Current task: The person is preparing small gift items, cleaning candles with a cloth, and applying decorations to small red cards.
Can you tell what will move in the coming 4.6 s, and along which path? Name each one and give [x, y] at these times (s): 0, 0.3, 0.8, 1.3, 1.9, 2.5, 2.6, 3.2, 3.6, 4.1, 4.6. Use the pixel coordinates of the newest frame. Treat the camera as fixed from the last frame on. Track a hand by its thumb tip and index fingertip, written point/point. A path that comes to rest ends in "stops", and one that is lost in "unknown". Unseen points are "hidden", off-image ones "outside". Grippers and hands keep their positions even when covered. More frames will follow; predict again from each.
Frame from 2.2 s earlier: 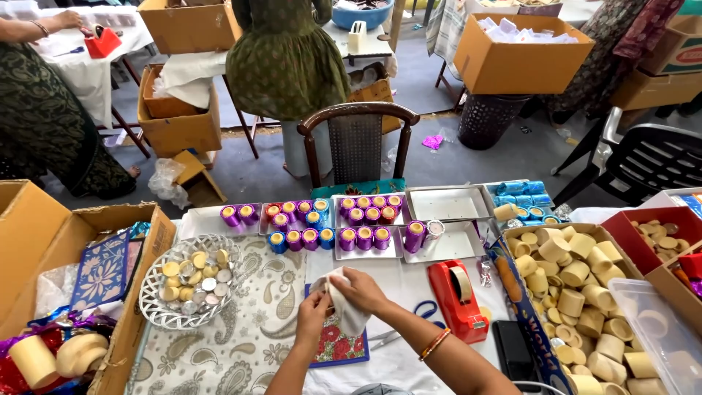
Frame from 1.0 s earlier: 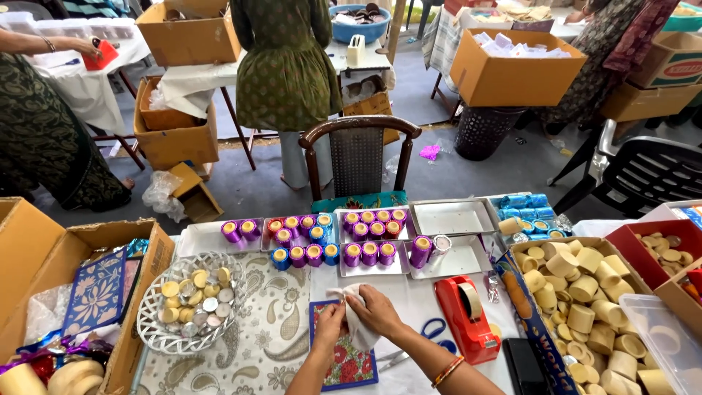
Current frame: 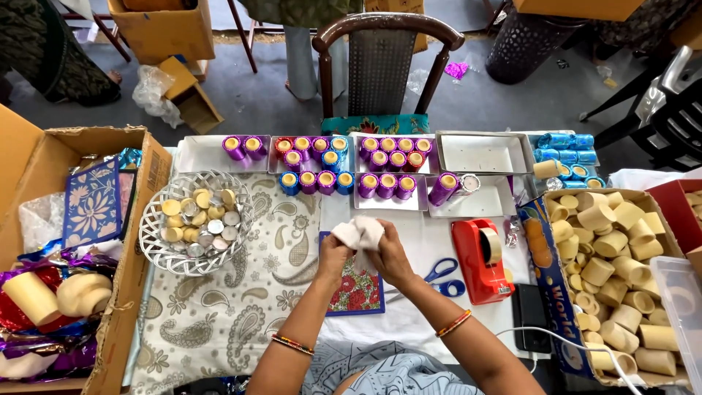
white cloth: [361, 235] [375, 254] [358, 221] [368, 274] [402, 236] [507, 217] [496, 212] [439, 245] stops
short cream candle cup: [357, 233] [357, 234] [342, 226] [360, 242] [355, 251] [354, 254] [354, 256] [357, 260] [352, 256] stops
left hand: [358, 240]/[358, 230] [344, 231]/[345, 240] [349, 230]/[342, 235] [359, 247]/[340, 229] [349, 265]/[361, 253] [349, 266]/[359, 253] [350, 266]/[359, 253] [333, 280]/[326, 253] [132, 307]/[118, 301] [47, 315]/[37, 305] [42, 301]/[33, 296]
right hand: [367, 246]/[366, 230] [384, 218]/[369, 228] [362, 232]/[357, 230] [372, 222]/[362, 236] [403, 253]/[395, 244] [523, 219]/[524, 211] [507, 217]/[507, 207] [365, 281]/[351, 248] [358, 257]/[357, 244] [355, 265]/[356, 245] [359, 265]/[361, 242]

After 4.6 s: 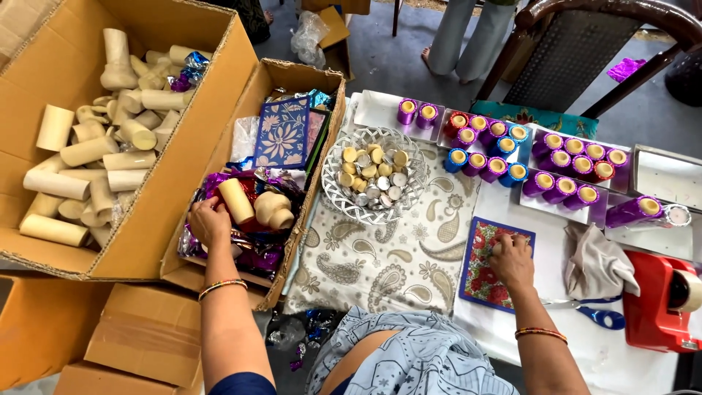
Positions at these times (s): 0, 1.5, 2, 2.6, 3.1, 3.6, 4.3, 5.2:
short cream candle cup: [500, 249] [510, 254] [510, 254] [510, 254] [510, 254] [508, 250] [505, 246] [490, 264]
red and silver foil sheet: [228, 208] [237, 210] [237, 196] [268, 185] [423, 212] [548, 270] [489, 248] [507, 250]
left hand: [221, 205]/[215, 199] [244, 194]/[225, 176] [246, 211]/[230, 185] [281, 220]/[230, 183] [399, 230]/[387, 204] [490, 270]/[500, 245] [453, 260]/[446, 241] [470, 276]/[464, 247]
right hand: [491, 259]/[499, 237] [376, 229]/[369, 213] [259, 211]/[261, 209] [313, 175]/[315, 183] [449, 207]/[448, 208] [511, 247]/[505, 241] [496, 260]/[500, 229] [492, 275]/[496, 256]

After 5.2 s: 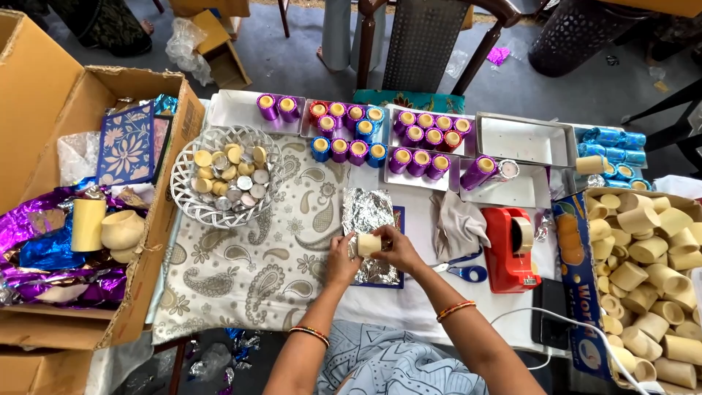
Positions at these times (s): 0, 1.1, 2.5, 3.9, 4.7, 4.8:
left hand: [360, 260]/[351, 232] [379, 267]/[372, 242] [361, 222]/[356, 217] [363, 248]/[355, 226] [366, 258]/[361, 240] [367, 255]/[361, 241]
right hand: [372, 255]/[374, 236] [377, 250]/[379, 239] [373, 243]/[362, 228] [368, 245]/[360, 211] [368, 258]/[366, 237] [368, 252]/[366, 237]

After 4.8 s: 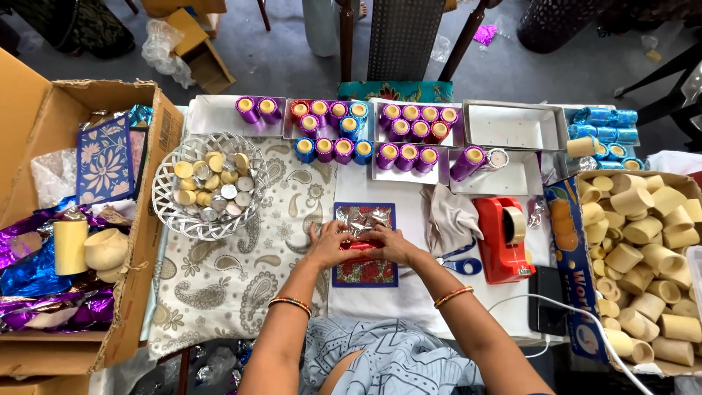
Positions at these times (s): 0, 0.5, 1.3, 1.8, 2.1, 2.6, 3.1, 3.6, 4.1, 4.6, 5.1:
red and silver foil sheet: [361, 230] [366, 231] [362, 226] [365, 220] [359, 216] [363, 211] [366, 209] [366, 252] [366, 253] [365, 238] [367, 237]
left hand: [362, 257]/[355, 243] [369, 259]/[360, 235] [355, 247]/[356, 227] [359, 237]/[361, 217] [354, 232]/[358, 204] [364, 226]/[363, 194] [362, 220]/[362, 195] [363, 261]/[365, 240] [365, 254]/[364, 244] [367, 251]/[364, 229] [366, 249]/[363, 231]
right hand: [363, 254]/[360, 238] [363, 247]/[361, 236] [365, 244]/[362, 226] [369, 232]/[363, 217] [367, 228]/[367, 218] [369, 217]/[365, 197] [371, 219]/[367, 193] [379, 270]/[371, 246] [371, 267]/[366, 241] [369, 242]/[370, 229] [377, 234]/[374, 227]

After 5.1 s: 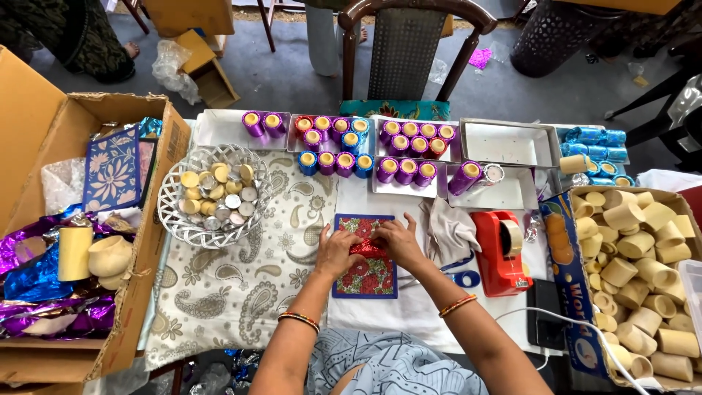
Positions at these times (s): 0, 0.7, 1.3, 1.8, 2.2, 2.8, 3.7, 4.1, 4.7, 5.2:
left hand: [364, 260]/[362, 242] [363, 262]/[361, 243] [363, 259]/[361, 243] [361, 260]/[361, 242] [322, 249]/[321, 246] [364, 256]/[362, 248] [360, 249]/[357, 243] stops
right hand: [376, 245]/[373, 238] [372, 246]/[371, 242] [368, 247]/[372, 247] [366, 256]/[364, 240] [367, 254]/[364, 241] [367, 257]/[367, 248] [520, 281]/[532, 279] [526, 269]/[525, 266] [528, 267]/[523, 267] [525, 281]/[527, 286]

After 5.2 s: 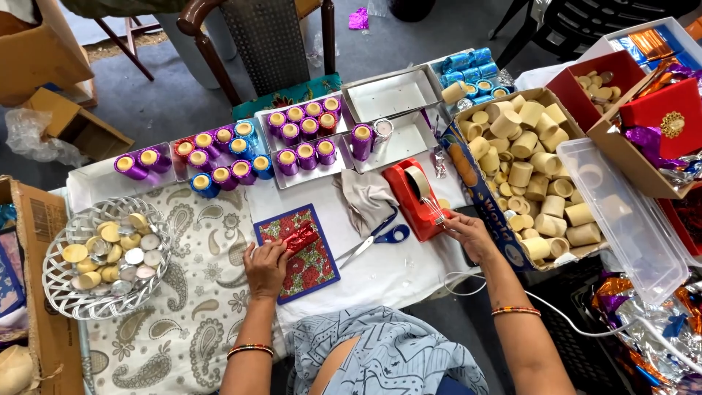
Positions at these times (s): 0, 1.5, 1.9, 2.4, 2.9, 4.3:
red and silver foil sheet: [297, 239] [295, 245] [295, 243] [297, 243] [295, 242] [281, 242]
strip of clear tape: [435, 211] [292, 245] [291, 247] hidden hidden hidden
right hand: [446, 221]/[450, 225] [295, 242]/[296, 247] [294, 247]/[296, 253] [293, 249]/[298, 255] [292, 256]/[314, 255] [297, 263]/[281, 234]

